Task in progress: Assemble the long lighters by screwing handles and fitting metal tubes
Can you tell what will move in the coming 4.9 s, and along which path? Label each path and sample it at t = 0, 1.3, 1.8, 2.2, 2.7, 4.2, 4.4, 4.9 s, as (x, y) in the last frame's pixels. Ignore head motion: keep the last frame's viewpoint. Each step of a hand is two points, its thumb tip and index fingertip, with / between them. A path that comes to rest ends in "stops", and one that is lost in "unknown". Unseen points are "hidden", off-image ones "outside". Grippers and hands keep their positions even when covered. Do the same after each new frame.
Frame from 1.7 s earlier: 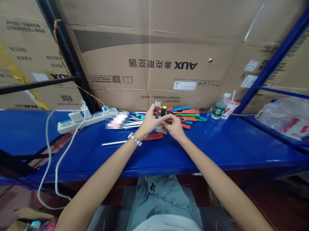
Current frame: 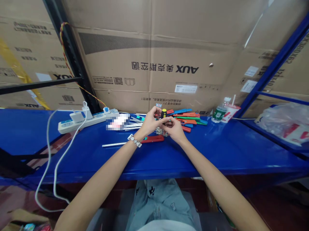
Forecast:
black and yellow screwdriver: (164, 116) (166, 115) (176, 130) (176, 133) hidden hidden hidden (174, 129)
red long lighter: (144, 140) (144, 140) (147, 140) (150, 139) (157, 130) (163, 136) (163, 139) (163, 140)
left hand: (169, 118)/(163, 114) (168, 118)/(164, 113) (165, 135)/(164, 137) (165, 134)/(163, 137) (164, 123)/(163, 126) (155, 115)/(154, 118) (156, 117)/(156, 121) (156, 117)/(154, 122)
right hand: (158, 124)/(163, 123) (160, 123)/(164, 124) (173, 129)/(179, 135) (174, 133)/(179, 137) (161, 126)/(159, 126) (160, 114)/(158, 119) (157, 117)/(155, 120) (156, 117)/(154, 118)

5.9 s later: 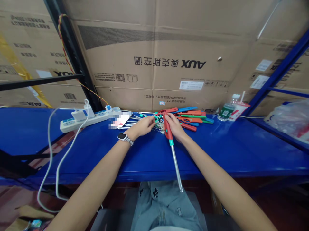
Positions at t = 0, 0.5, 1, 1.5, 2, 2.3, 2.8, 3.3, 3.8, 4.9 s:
red long lighter: (170, 138) (170, 123) (157, 115) (163, 130) (165, 132) (164, 131) (166, 133) (165, 130) (165, 132) (165, 133)
small green lighter collar: (171, 142) (167, 125) (153, 111) (158, 117) (158, 121) (159, 120) (160, 121) (161, 117) (150, 102) hidden
left hand: (156, 123)/(153, 126) (168, 131)/(168, 120) (160, 110)/(158, 115) (159, 110)/(160, 117) (161, 111)/(160, 119) (162, 111)/(161, 118) (163, 111)/(161, 120) (164, 113)/(161, 117) (150, 94)/(152, 100) unknown
right hand: (164, 114)/(163, 116) (180, 109)/(183, 110) (162, 116)/(162, 124) (157, 118)/(157, 125) (158, 118)/(158, 126) (157, 119)/(159, 126) (158, 116)/(159, 124) (160, 115)/(159, 123) (157, 118)/(157, 126) (158, 120)/(158, 127)

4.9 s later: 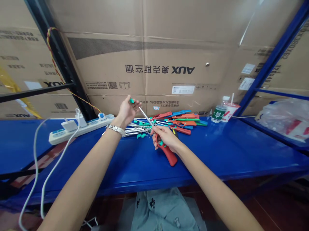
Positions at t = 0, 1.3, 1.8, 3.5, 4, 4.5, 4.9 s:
red long lighter: (159, 139) (149, 120) (150, 120) (145, 117) (146, 119) (148, 119) (158, 117)
right hand: (151, 126)/(151, 133) (148, 123)/(148, 123) (150, 121)/(152, 120) (149, 109)/(150, 111) (148, 118)/(152, 118) unknown

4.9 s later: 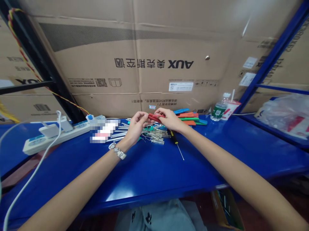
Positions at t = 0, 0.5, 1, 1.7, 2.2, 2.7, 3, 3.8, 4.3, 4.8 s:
black and yellow screwdriver: (176, 142) (176, 142) (176, 142) (176, 142) (176, 142) (176, 142) (176, 142) (176, 142) (175, 138) (160, 124)
red long lighter: (154, 118) (169, 118) (172, 105) (165, 110) (159, 115) stops
red long lighter: (178, 127) (178, 127) (178, 127) (178, 127) (178, 127) (172, 127) (170, 122) (143, 152) (155, 150) (149, 151)
left hand: (148, 114)/(148, 116) (166, 102)/(163, 106) (166, 97)/(166, 99) (155, 116)/(157, 114) (154, 114)/(155, 114) (155, 118)/(156, 119) (159, 123)/(159, 124) (146, 153)/(145, 151) (163, 152)/(161, 148) (160, 152)/(156, 148)
right hand: (158, 117)/(154, 117) (166, 108)/(164, 111) (168, 111)/(166, 102) (175, 110)/(173, 104) (175, 116)/(172, 114) (176, 131)/(176, 129) (175, 125)/(176, 126) (158, 152)/(153, 142) (173, 138)/(176, 136) (152, 125)/(159, 121)

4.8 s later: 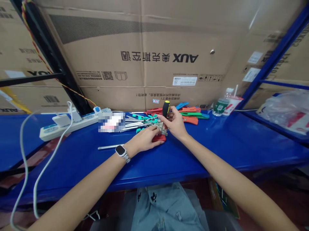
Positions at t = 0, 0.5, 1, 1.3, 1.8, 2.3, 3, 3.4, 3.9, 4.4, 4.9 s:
red long lighter: (154, 139) (154, 139) (154, 139) (153, 139) (143, 141) stops
left hand: (164, 141)/(159, 138) (163, 141)/(159, 138) (163, 142)/(161, 137) (162, 142)/(160, 138) (167, 110)/(168, 108) (169, 115)/(168, 111) (170, 114)/(167, 109) (168, 112)/(167, 107) (168, 111)/(168, 107) (168, 114)/(166, 113) (170, 113)/(168, 109)
right hand: (157, 116)/(163, 113) (160, 119)/(164, 116) (159, 123)/(165, 124) (158, 121)/(162, 121) (158, 122)/(160, 124) (159, 123)/(160, 124) (158, 121)/(163, 123) (158, 121)/(162, 123) (159, 121)/(161, 122) stops

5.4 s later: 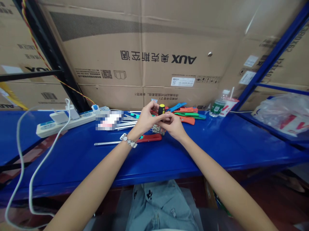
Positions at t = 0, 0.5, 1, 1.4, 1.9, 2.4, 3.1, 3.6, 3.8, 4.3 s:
black and yellow screwdriver: (161, 115) (161, 114) (162, 114) (163, 114) (176, 128) (172, 127) (172, 128) stops
red long lighter: (141, 139) (141, 139) (141, 139) (141, 139) (148, 139) (148, 138) (156, 137) (156, 145) (157, 146) (159, 147)
left hand: (169, 115)/(162, 111) (167, 114)/(162, 106) (165, 112)/(163, 105) (163, 109)/(161, 107) (160, 134)/(161, 136) (160, 132)/(159, 135) (156, 108)/(153, 111) (149, 118)/(150, 122) stops
right hand: (156, 121)/(161, 120) (156, 121)/(161, 120) (156, 120)/(158, 121) (158, 118)/(160, 119) (172, 128)/(178, 132) (169, 126)/(174, 125) (157, 107)/(154, 111) (149, 115)/(151, 118) stops

